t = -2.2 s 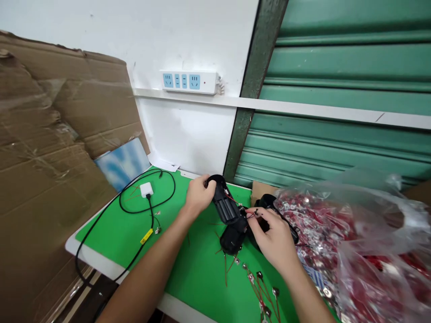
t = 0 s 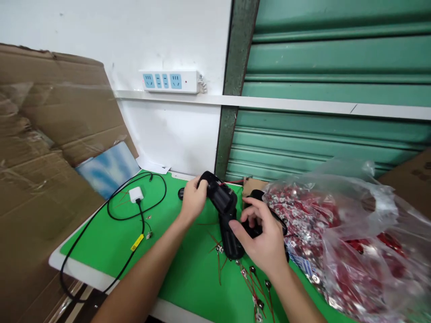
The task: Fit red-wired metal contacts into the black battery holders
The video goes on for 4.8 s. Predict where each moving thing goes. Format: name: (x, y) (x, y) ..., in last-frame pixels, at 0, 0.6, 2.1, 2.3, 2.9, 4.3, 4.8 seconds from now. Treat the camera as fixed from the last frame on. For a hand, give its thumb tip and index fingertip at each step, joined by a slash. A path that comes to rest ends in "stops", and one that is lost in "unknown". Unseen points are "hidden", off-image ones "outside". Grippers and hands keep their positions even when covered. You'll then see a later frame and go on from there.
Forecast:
black battery holder: (220, 193) (237, 201) (240, 220) (237, 219) (234, 211) (233, 198) (231, 195)
left hand: (205, 181)/(208, 187) (216, 185)/(219, 194) (255, 217)/(255, 220) (249, 209)/(252, 213) (239, 203)/(242, 202) (233, 193)/(238, 194) (240, 200)/(237, 193)
right hand: (233, 217)/(241, 203) (239, 212)/(248, 198) (249, 207)/(246, 199) (250, 206)/(247, 197) (244, 210)/(236, 208) (258, 210)/(252, 218) (251, 207)/(254, 204)

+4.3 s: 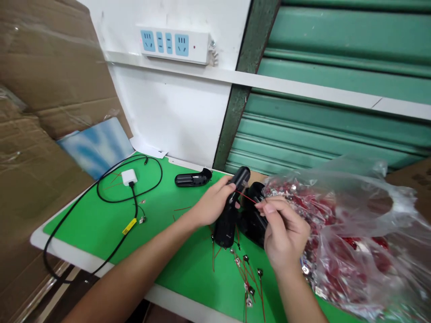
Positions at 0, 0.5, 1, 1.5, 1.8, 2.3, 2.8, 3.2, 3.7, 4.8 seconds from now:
black battery holder: (236, 188) (234, 185) (242, 198) (241, 197) stops
left hand: (236, 183)/(241, 185) (244, 191)/(240, 184) (243, 199)/(249, 197) (249, 204)/(250, 195) (245, 205)/(250, 193) (246, 206)/(253, 193) (246, 205)/(255, 192) stops
right hand: (265, 203)/(256, 210) (256, 199)/(258, 196) (251, 200)/(248, 200) (250, 196)/(252, 196) (248, 201)/(244, 202) (247, 203)/(250, 189) (247, 203)/(254, 189) stops

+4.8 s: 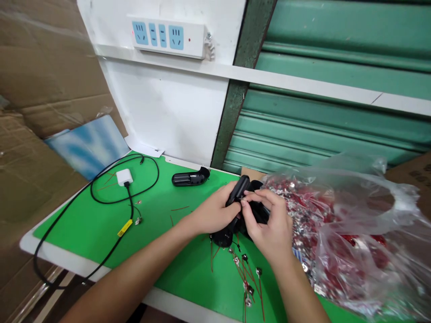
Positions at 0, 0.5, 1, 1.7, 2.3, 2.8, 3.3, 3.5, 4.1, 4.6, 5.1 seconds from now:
black battery holder: (237, 195) (238, 195) (237, 194) (237, 195) (239, 194) (240, 195) (239, 195) (240, 195) (239, 194) (241, 195) (246, 194)
left hand: (245, 202)/(253, 188) (243, 202)/(253, 187) (243, 202)/(252, 190) (237, 204)/(250, 184) (236, 203)/(250, 186) (238, 205)/(254, 189) (237, 206)/(253, 191) (238, 205)/(253, 190) (238, 204)/(251, 188) (239, 205)/(250, 184) (243, 205)/(253, 190)
right hand: (245, 202)/(252, 191) (245, 202)/(250, 192) (244, 201)/(249, 193) (245, 203)/(244, 195) (248, 204)/(246, 197) (249, 203)/(250, 192) (249, 203)/(249, 192) (250, 202)/(250, 193) (248, 202)/(250, 194) (248, 203)/(246, 197) (260, 200)/(271, 183)

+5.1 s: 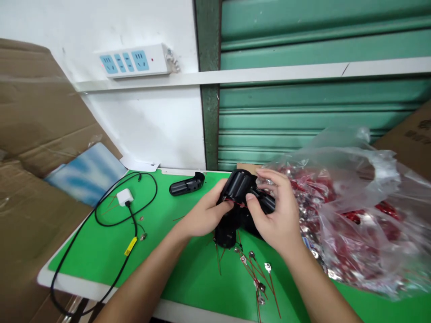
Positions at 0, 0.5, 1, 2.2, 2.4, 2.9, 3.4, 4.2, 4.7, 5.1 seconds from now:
black battery holder: (236, 191) (240, 194) (239, 194) (199, 173) (191, 167) (202, 173) (208, 175) (217, 182) (226, 193) (225, 193)
red-wired metal contact: hidden hidden hidden hidden hidden hidden (244, 265) (237, 186) (239, 196) (235, 196)
left hand: (235, 203)/(244, 186) (238, 199)/(246, 196) (237, 198)/(244, 194) (199, 170)/(202, 161) (190, 165)/(190, 156) (201, 170)/(203, 167) (209, 176)/(211, 175) (215, 178)/(219, 182) (220, 190)/(226, 197) (220, 190)/(229, 193)
right hand: (249, 194)/(255, 175) (240, 200)/(246, 170) (239, 199)/(244, 170) (245, 193)/(251, 171) (234, 200)/(234, 184) (269, 271)/(262, 262) (251, 261)/(252, 273) (238, 175)/(244, 170) (243, 187)/(240, 183) (239, 189)/(235, 186)

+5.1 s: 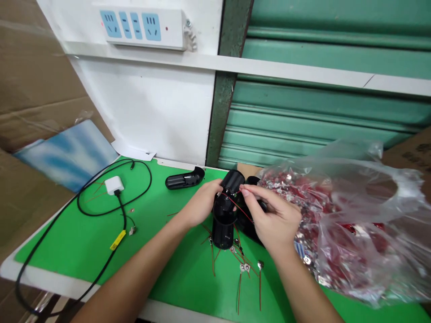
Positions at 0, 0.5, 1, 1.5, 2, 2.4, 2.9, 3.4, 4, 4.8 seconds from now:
black battery holder: (228, 193) (228, 195) (226, 192) (225, 191) (229, 189) (229, 190) (234, 191) (234, 190) (234, 190) (141, 258)
red-wired metal contact: (240, 197) (238, 198) (237, 198) (234, 199) (235, 196) (235, 202) (234, 211) (234, 211) (238, 211) (145, 269)
left hand: (224, 189)/(232, 193) (223, 189)/(229, 195) (221, 187)/(227, 193) (221, 187)/(225, 192) (222, 187)/(226, 192) (228, 192)/(231, 188) (236, 194)/(235, 190) (237, 193)/(235, 190) (237, 193)/(237, 188) (130, 274)/(160, 242)
right hand: (245, 191)/(242, 188) (244, 191)/(238, 188) (243, 192)/(235, 188) (241, 193)/(234, 190) (240, 195)/(231, 194) (242, 196)/(234, 195) (241, 197)/(248, 170) (241, 196)/(247, 170) (240, 195)/(246, 170) (266, 191)/(268, 174)

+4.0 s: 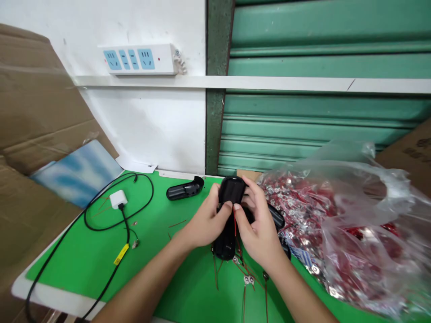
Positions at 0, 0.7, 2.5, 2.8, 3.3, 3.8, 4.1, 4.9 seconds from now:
black battery holder: (230, 198) (138, 271) hidden hidden hidden hidden hidden hidden
black battery holder: (224, 245) (224, 245) (221, 245) (249, 245) (229, 194) (233, 227) (236, 222) (236, 220)
red-wired metal contact: (235, 219) (142, 283) hidden hidden hidden hidden hidden hidden
left hand: (233, 201)/(233, 196) (126, 287)/(158, 254) (173, 297)/(180, 271) (256, 191)/(255, 211) (212, 179)/(221, 172) (239, 225)/(241, 213) (246, 220)/(240, 213) (244, 203)/(248, 207)
right hand: (237, 203)/(241, 178) (259, 198)/(259, 181) (233, 204)/(224, 204) (255, 193)/(247, 187) (246, 195)/(248, 182) (244, 197)/(242, 183) (240, 195)/(261, 202) (239, 197)/(245, 202)

